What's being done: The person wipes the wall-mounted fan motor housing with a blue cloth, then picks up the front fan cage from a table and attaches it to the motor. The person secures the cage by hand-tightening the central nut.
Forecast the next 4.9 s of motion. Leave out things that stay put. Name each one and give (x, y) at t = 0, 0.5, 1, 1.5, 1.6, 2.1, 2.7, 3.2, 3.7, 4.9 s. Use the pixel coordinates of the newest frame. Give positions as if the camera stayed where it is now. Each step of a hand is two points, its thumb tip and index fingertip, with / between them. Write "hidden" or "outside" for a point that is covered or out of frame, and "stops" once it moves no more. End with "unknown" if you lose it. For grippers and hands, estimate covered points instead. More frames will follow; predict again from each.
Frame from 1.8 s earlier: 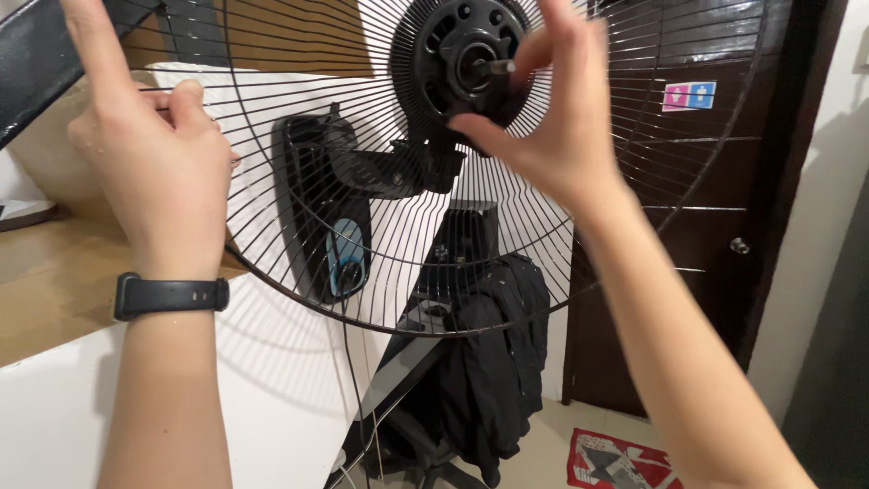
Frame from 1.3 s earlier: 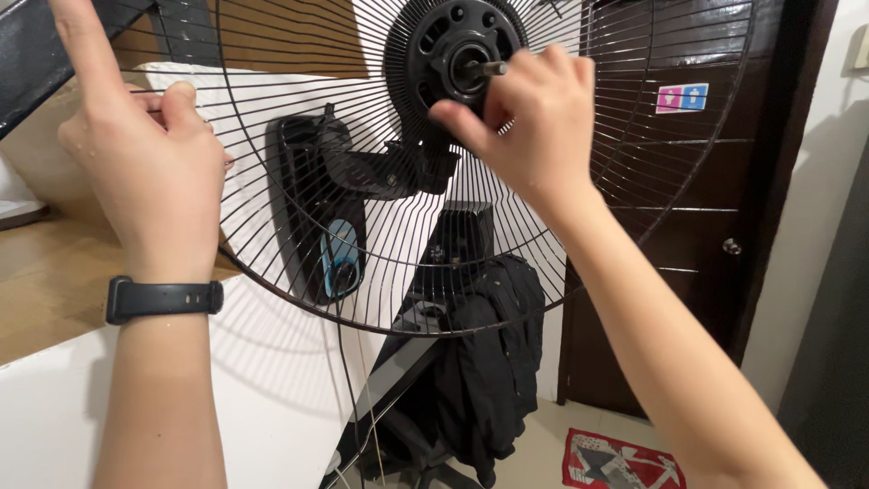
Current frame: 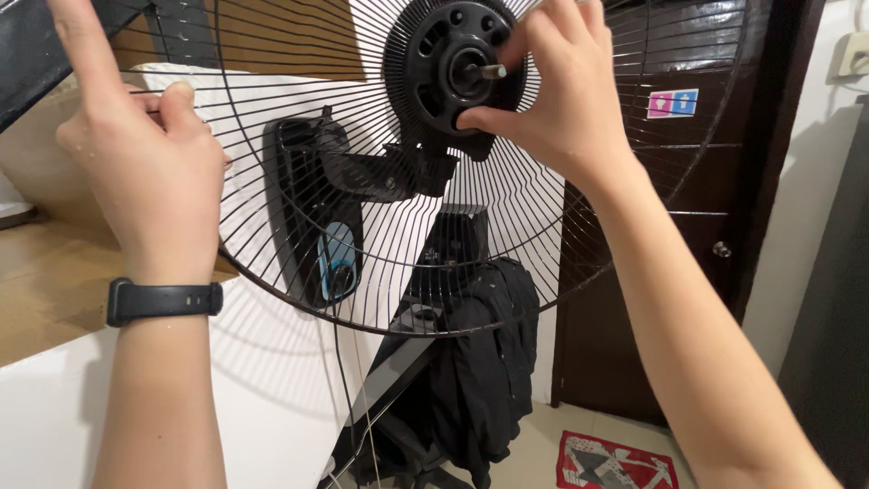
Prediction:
left hand: (174, 124)/(59, 21) (173, 130)/(64, 25) (175, 126)/(63, 20) (186, 121)/(74, 12) (190, 118)/(79, 11) (184, 120)/(76, 14) (183, 117)/(70, 13) stops
right hand: (473, 120)/(516, 77) (482, 123)/outside (486, 110)/outside (453, 81)/(514, 15) (448, 68)/(512, 32) (491, 123)/(494, 33) (446, 91)/(499, 13) (457, 111)/outside (509, 116)/(498, 40) (472, 125)/(525, 63)

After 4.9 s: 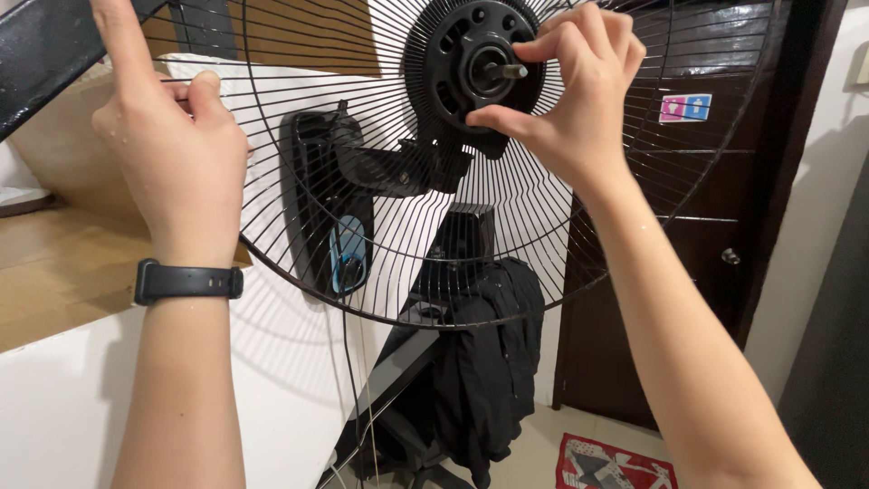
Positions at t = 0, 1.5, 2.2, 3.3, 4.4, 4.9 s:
left hand: (200, 107)/(102, 8) (214, 108)/(120, 10) (212, 114)/(118, 19) (197, 104)/(129, 20) (205, 112)/(114, 18) (203, 112)/(107, 25)
right hand: (479, 128)/(531, 70) (474, 89)/(507, 27) (489, 100)/(512, 45) (458, 97)/(528, 45) (489, 125)/(477, 49) (492, 125)/(490, 43)

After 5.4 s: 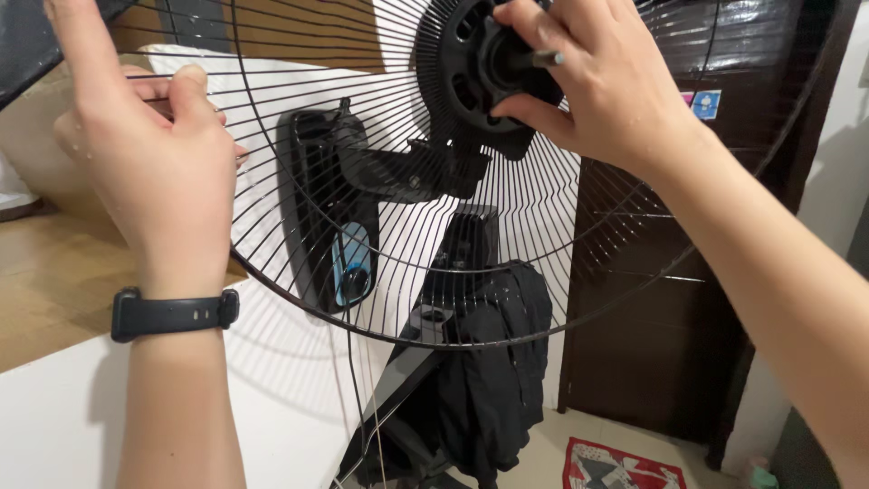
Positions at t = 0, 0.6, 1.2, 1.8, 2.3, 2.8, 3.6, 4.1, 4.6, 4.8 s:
black plastic fan lock nut: (502, 61) (506, 48) (501, 42) (517, 55) (516, 58) (525, 51) (517, 48) (528, 40) (508, 38) (497, 43)
black wire fan cage: (475, 99) (476, 89) (467, 85) (482, 95) (481, 96) (491, 91) (484, 88) (489, 85) (468, 86) (461, 89)
left hand: (190, 110)/(75, 11) (189, 105)/outside (179, 98)/outside (191, 104)/(80, 4) (198, 98)/outside (213, 102)/(101, 5) (201, 102)/(88, 7) (205, 97)/(118, 16) (194, 94)/(126, 35) (193, 92)/(113, 33)
right hand: (507, 109)/(512, 15) (476, 74)/(546, 18) (457, 57)/(534, 30) (493, 65)/outside (487, 51)/(551, 2) (502, 64)/outside (498, 58)/(540, 8) (504, 34)/(562, 0) (476, 9)/(537, 11) (462, 18)/(529, 6)

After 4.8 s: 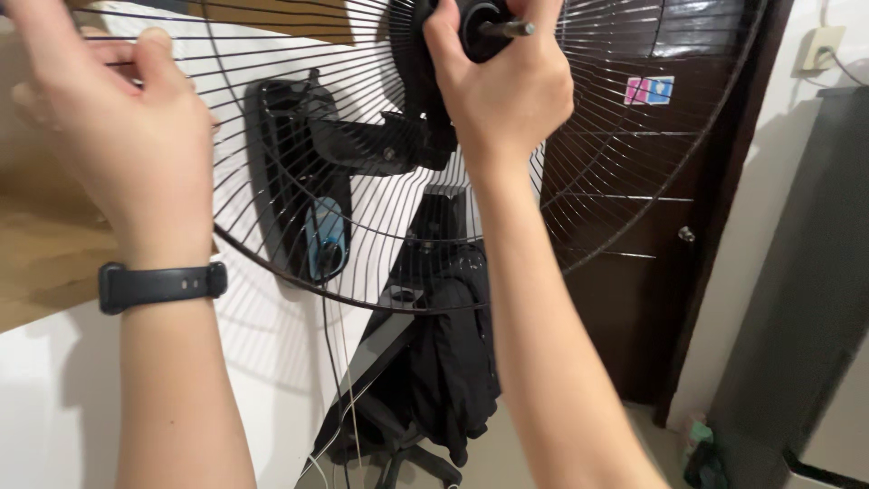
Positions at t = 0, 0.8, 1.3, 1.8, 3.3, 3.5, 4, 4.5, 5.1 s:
black plastic fan lock nut: (478, 30) (484, 53) (482, 52) (484, 46) (501, 48) (501, 48) (501, 48) (501, 48) hidden
black wire fan cage: (440, 75) (453, 90) (450, 89) (448, 84) (450, 83) (454, 87) (468, 84) (452, 98) (452, 98)
left hand: (160, 64)/outside (159, 95)/(45, 1) (154, 87)/outside (152, 78)/outside (127, 90)/(31, 39) (120, 127)/(121, 79) (143, 136)/(160, 82) (224, 217)/(129, 181) (571, 263)/(568, 219)
right hand: (445, 2)/outside (488, 104)/(504, 7) (481, 107)/outside (479, 90)/(443, 15) (747, 110)/(827, 67) (721, 141)/(729, 102) (719, 136)/(720, 99) (767, 175)/(775, 132) outside

